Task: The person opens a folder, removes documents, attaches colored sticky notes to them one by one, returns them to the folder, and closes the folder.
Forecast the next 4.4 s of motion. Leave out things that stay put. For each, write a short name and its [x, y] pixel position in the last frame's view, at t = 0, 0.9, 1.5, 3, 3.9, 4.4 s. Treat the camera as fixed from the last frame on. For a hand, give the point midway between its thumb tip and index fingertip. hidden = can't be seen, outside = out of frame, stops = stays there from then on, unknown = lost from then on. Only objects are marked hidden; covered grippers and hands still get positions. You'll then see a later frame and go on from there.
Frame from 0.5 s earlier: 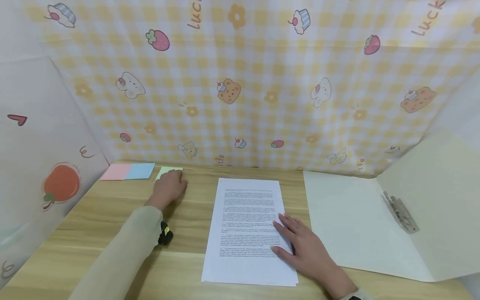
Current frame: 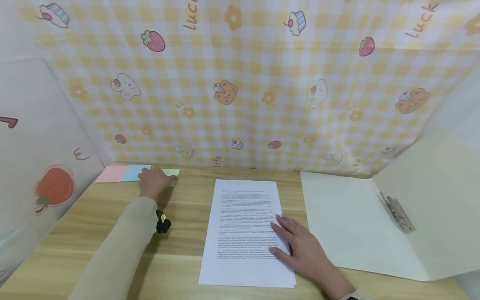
green sticky note pad: [169, 173] [170, 176] [170, 174] [181, 199] [219, 228] [224, 239]
left hand: [165, 181] [163, 179] [171, 173] [181, 181] [222, 206] [229, 216]
right hand: [269, 238] [269, 239] [268, 238] [268, 239] [240, 245] [221, 246]

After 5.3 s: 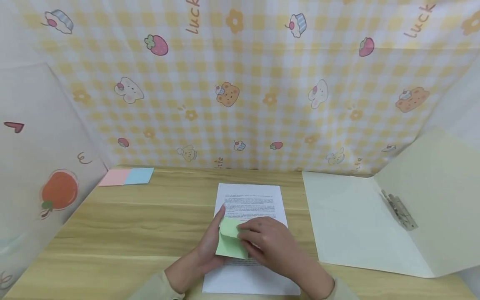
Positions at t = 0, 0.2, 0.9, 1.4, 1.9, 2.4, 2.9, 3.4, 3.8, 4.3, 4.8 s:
green sticky note pad: [232, 244] [233, 244] [240, 247] [243, 249] [231, 244] [199, 224] [165, 224] [161, 225] stops
single green sticky note: [233, 229] [234, 228] [243, 224] [250, 222] [274, 198] [276, 199] [273, 203] [270, 204] [267, 206] [248, 213] [243, 224]
left hand: [235, 212] [236, 217] [250, 240] [255, 247] [241, 243] [203, 226] [163, 229] [154, 229] [153, 229] [225, 214] [232, 218]
right hand: [238, 243] [241, 236] [248, 227] [255, 222] [278, 200] [280, 202] [277, 208] [275, 211] [271, 213] [260, 221] [245, 232]

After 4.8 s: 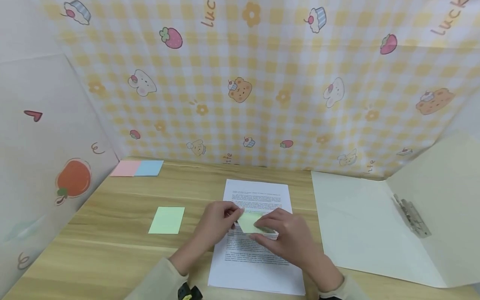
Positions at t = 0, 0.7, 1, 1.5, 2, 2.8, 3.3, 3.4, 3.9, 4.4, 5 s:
single green sticky note: [251, 222] [241, 220] [239, 219] [239, 224] stops
left hand: [240, 215] [234, 210] [234, 212] [229, 216] [228, 215] [231, 226] stops
right hand: [253, 230] [253, 211] [253, 210] [252, 216] [249, 217] [249, 218] [250, 217] [251, 214] [221, 223] unknown

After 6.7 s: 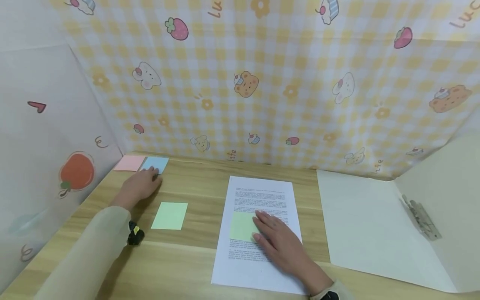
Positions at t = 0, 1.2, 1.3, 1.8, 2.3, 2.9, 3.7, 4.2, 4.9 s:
blue sticky note pad: [155, 164] [158, 169] [159, 168] [155, 165] [155, 165] [162, 176] [183, 184] [200, 195] [230, 221]
left hand: [154, 174] [144, 173] [145, 172] [154, 169] [150, 164] [159, 162] [181, 167] [200, 176] [234, 198]

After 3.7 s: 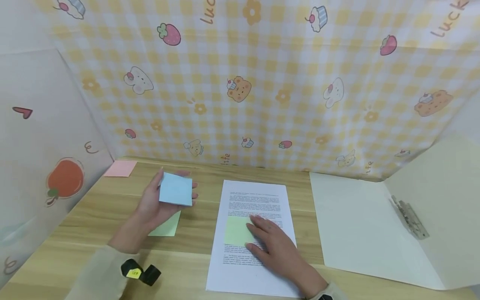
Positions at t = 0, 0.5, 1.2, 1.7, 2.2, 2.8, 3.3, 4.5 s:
blue sticky note pad: [176, 189] [194, 200] [224, 225] [232, 235] [231, 237] [230, 244] [235, 248] [240, 247]
single blue sticky note: hidden hidden hidden hidden [234, 232] [238, 226] [247, 223] [258, 220]
left hand: [174, 172] [194, 180] [228, 202] [234, 207] [233, 208] [233, 211] [243, 233] [246, 240]
right hand: [244, 237] [245, 240] [236, 235] [226, 238] [231, 240] [243, 229] [250, 220] [264, 211]

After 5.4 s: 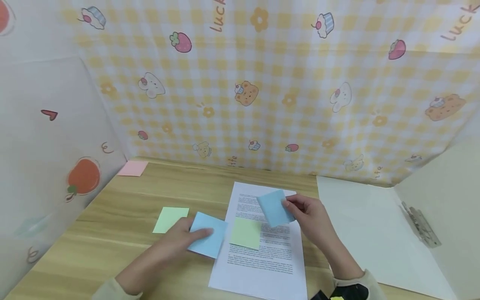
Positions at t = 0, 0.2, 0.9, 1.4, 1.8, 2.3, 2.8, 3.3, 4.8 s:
blue sticky note pad: [207, 234] [191, 233] [144, 216] [145, 215] [151, 214] [149, 216] stops
single blue sticky note: [275, 208] [276, 205] [278, 205] [280, 205] [284, 203] [286, 203] [285, 204] [281, 202] [275, 208]
left hand: [210, 231] [189, 227] [132, 204] [133, 205] [141, 206] [141, 209] [165, 193] [234, 199] [262, 195]
right hand: [281, 203] [281, 202] [284, 202] [285, 203] [289, 202] [290, 202] [291, 203] [288, 204] [284, 203]

